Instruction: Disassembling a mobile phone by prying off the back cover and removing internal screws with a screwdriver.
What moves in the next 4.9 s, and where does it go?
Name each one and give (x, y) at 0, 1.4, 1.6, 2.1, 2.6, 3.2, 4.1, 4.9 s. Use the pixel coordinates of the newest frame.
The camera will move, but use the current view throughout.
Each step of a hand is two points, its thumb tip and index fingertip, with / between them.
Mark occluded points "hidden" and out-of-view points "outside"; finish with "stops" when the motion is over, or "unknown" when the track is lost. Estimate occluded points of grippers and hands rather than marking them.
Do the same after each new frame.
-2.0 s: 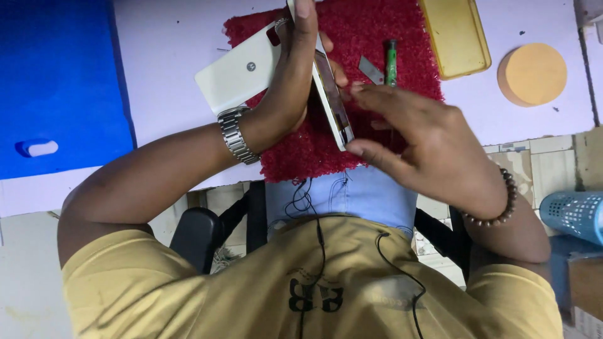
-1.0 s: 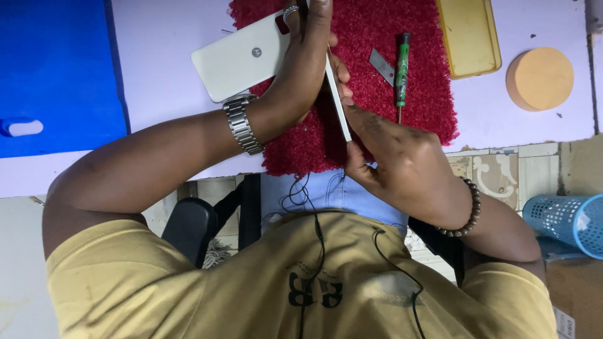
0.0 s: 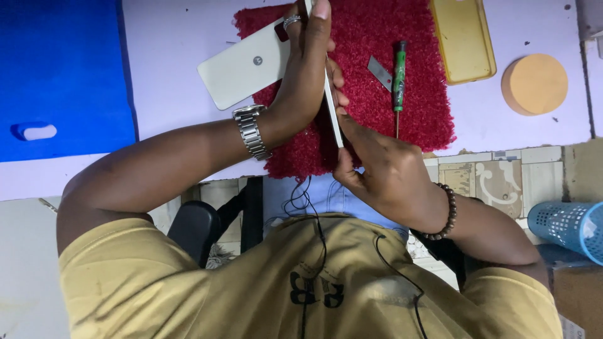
white smartphone without back cover: (326, 79) (353, 25) (345, 27) (344, 29) (338, 32) (375, 11) (378, 46) (397, 194)
left hand: (319, 15)/(325, 26) (354, 40)/outside (355, 43)/(343, 2) (364, 51)/(349, 16) (360, 68)/(355, 42) (369, 71)/outside (371, 113)/(404, 34) (393, 162)/(417, 214)
right hand: (344, 149)/(335, 115) (380, 118)/(371, 75) (367, 117)/(359, 79) (353, 122)/(348, 89) (346, 123)/(341, 101) (371, 106)/(375, 73) (415, 87)/(360, 49) (480, 11)/(476, 35)

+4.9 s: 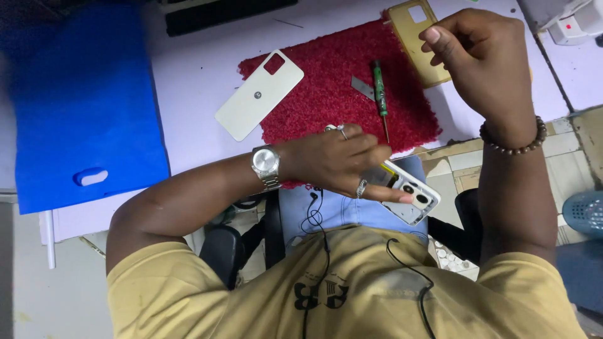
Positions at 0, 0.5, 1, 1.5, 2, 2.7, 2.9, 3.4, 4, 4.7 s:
white smartphone without back cover: (391, 184) (387, 181) (387, 189) (392, 153) (388, 134) (334, 106) (335, 111) (330, 109) stops
small dark SIM ejector tool: hidden hidden hidden hidden hidden (389, 94) (376, 64) (372, 68) (370, 67) (364, 75)
left hand: (383, 158)/(409, 195) (372, 167)/(403, 201) (375, 172)/(402, 208) (370, 174)/(412, 146) (377, 164)/(411, 120) (344, 116)/(358, 71) (345, 120)/(352, 83) (341, 111)/(350, 77) stops

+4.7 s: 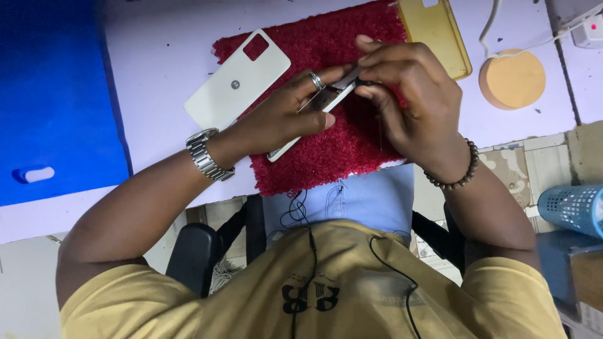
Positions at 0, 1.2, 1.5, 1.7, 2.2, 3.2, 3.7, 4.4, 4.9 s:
white smartphone without back cover: (317, 113) (314, 78) (318, 75) (318, 75) (318, 74) (275, 70) (294, 67) (293, 74) (290, 77)
white SIM card tray: hidden (359, 75) (362, 79) (363, 80) (364, 81) (337, 105) (335, 106) stops
small dark SIM ejector tool: (365, 82) (386, 50) (389, 45) stops
left hand: (333, 119)/(343, 70) (327, 116)/(325, 45) (323, 113)/(330, 50) (322, 114)/(332, 49) (325, 112)/(332, 47) (279, 63)/(261, 9) (283, 64)/(275, 29) (304, 69)/(283, 44) (304, 73)/(279, 29)
right hand: (361, 82)/(364, 74) (365, 82)/(372, 73) (358, 86)/(364, 85) (359, 84)/(362, 86) (363, 83)/(371, 87) (342, 120)/(352, 116) (321, 133)/(310, 107) (325, 139)/(303, 104) (316, 143)/(305, 103)

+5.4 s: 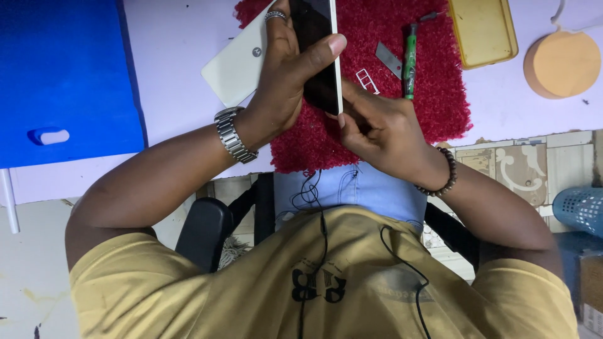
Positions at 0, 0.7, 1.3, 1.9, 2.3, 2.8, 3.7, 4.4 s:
white smartphone without back cover: (320, 45) (314, 41) (315, 41) (314, 40) (323, 46) (320, 51) (322, 61) (364, 59)
left hand: (336, 41)/outside (336, 41)/(301, 19) (339, 40)/(296, 18) (340, 42)/(294, 36) (348, 53)/(308, 21) (342, 47)/(310, 33) (346, 61)/(316, 38) (375, 120)/(352, 37)
right hand: (338, 117)/(331, 76) (339, 113)/(329, 76) (338, 109)/(328, 74) (340, 106)/(328, 72) (347, 113)/(328, 91) (358, 122)/(325, 94) (356, 109)/(335, 104) (417, 81)/(430, 15)

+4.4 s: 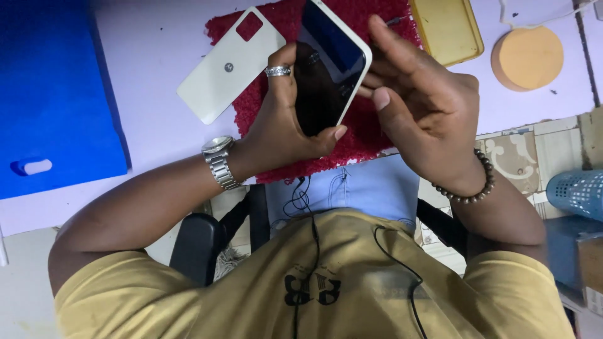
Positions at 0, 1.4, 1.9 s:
white smartphone without back cover: (328, 71) (341, 89) (295, 58)
left hand: (345, 128)/(315, 51) (346, 138)/(318, 66) (313, 60)/(272, 4)
right hand: (375, 90)/(379, 28) (386, 101)/(375, 67) (347, 78)/(364, 67)

